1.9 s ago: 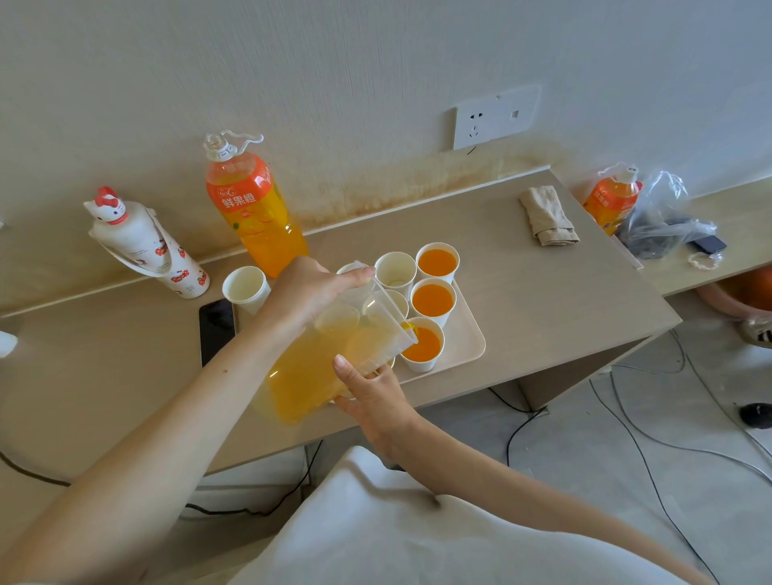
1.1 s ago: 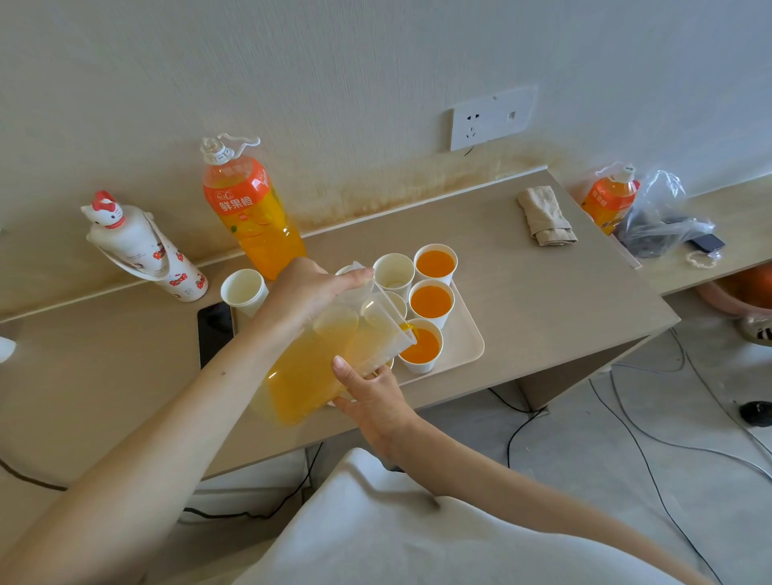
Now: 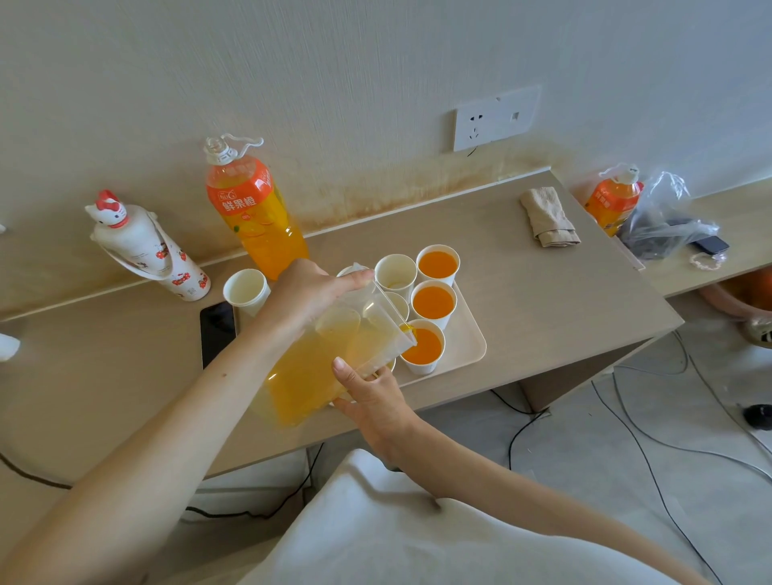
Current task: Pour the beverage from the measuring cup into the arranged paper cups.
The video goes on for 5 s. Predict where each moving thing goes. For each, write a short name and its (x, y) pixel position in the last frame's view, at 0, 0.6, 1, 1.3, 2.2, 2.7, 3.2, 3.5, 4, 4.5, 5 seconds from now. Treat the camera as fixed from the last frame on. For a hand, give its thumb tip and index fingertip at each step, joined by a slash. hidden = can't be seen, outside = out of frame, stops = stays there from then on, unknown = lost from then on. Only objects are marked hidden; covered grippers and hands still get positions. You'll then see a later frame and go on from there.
clear plastic measuring jug: (332, 353) (332, 350) (332, 349) (332, 349) (332, 348) (336, 338) (305, 353) (291, 374) (286, 386) stops
left hand: (372, 268)/(326, 291) (374, 268)/(326, 291) (376, 265)/(329, 290) (375, 266)/(329, 289) (374, 261)/(334, 286) (358, 252)/(314, 284) (315, 267)/(267, 303) (308, 290)/(264, 319) (308, 304)/(256, 336) (313, 302)/(263, 335) (316, 302)/(290, 338)
right hand: (326, 361)/(343, 347) (331, 359)/(344, 347) (332, 359)/(345, 346) (333, 358)/(344, 346) (331, 361)/(345, 349) (322, 354)/(357, 338) (297, 382)/(334, 359) (277, 401)/(308, 378) (286, 414)/(294, 393) (283, 408)/(294, 389) (285, 408)/(291, 389)

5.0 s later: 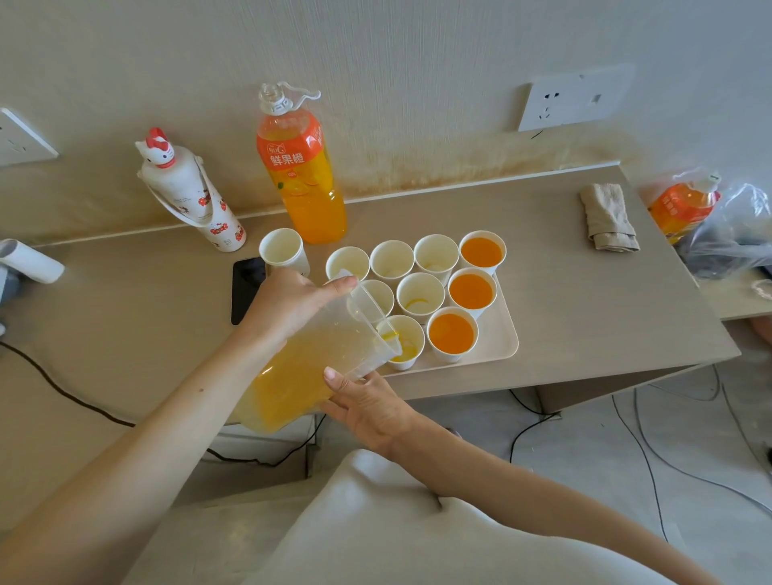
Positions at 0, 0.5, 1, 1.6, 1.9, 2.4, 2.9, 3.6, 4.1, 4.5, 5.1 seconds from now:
left hand: (360, 275)/(325, 308) (357, 276)/(312, 310) (359, 274)/(318, 311) (361, 273)/(323, 305) (360, 276)/(324, 306) (361, 274)/(325, 304) (356, 273)/(302, 301) (357, 272)/(300, 298) (357, 270)/(303, 298) (358, 267)/(318, 299) (357, 269)/(304, 295)

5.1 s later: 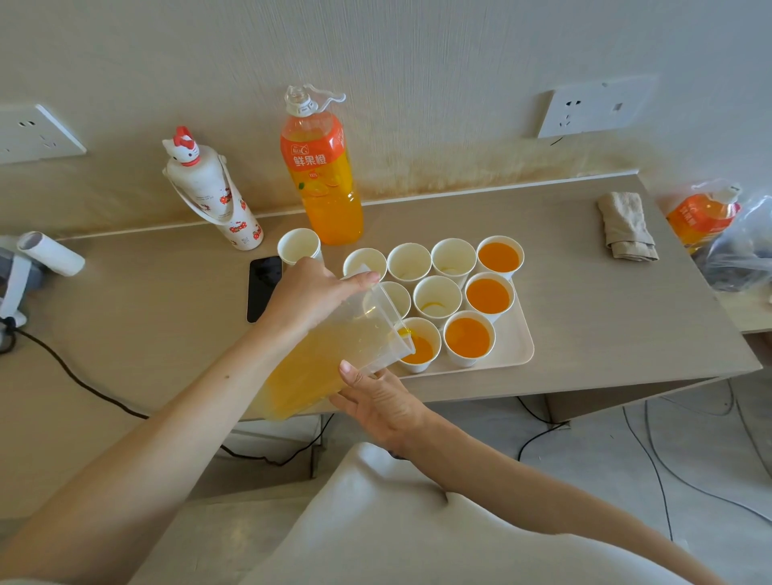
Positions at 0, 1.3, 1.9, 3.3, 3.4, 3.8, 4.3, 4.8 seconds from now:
left hand: (380, 269)/(327, 294) (382, 271)/(325, 293) (381, 270)/(326, 292) (381, 269)/(327, 295) (381, 269)/(333, 298) (383, 269)/(343, 297) (382, 269)/(332, 297) (382, 269)/(329, 293)

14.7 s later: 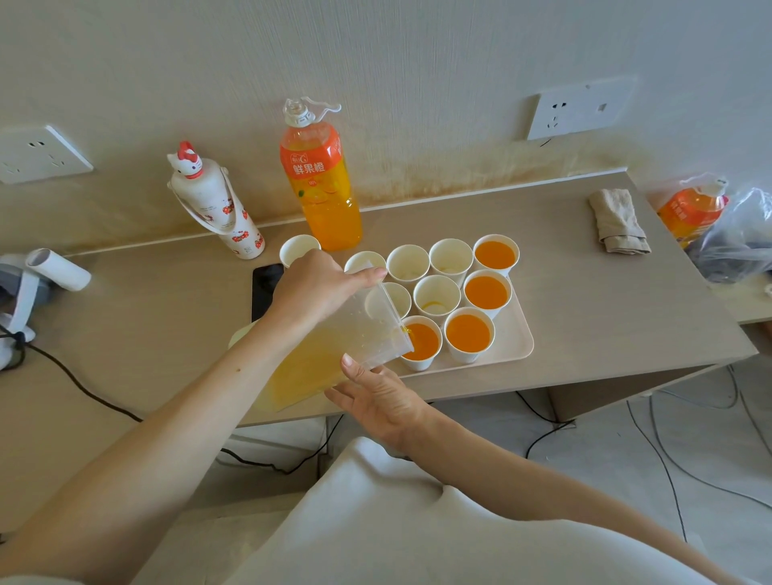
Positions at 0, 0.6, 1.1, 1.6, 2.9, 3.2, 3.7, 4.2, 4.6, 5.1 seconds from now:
clear plastic measuring jug: (324, 341) (325, 342) (323, 342) (333, 340) (363, 290) stops
left hand: (385, 264)/(334, 288) (385, 264)/(334, 290) (383, 265)/(330, 287) (369, 270)/(332, 300) (410, 221)/(364, 233) (412, 220)/(367, 232) (416, 218)/(373, 230) (419, 217)/(378, 234) stops
right hand: (334, 366)/(326, 347) (334, 367)/(325, 347) (331, 366)/(325, 347) (327, 364)/(339, 347) (374, 292)/(363, 289) stops

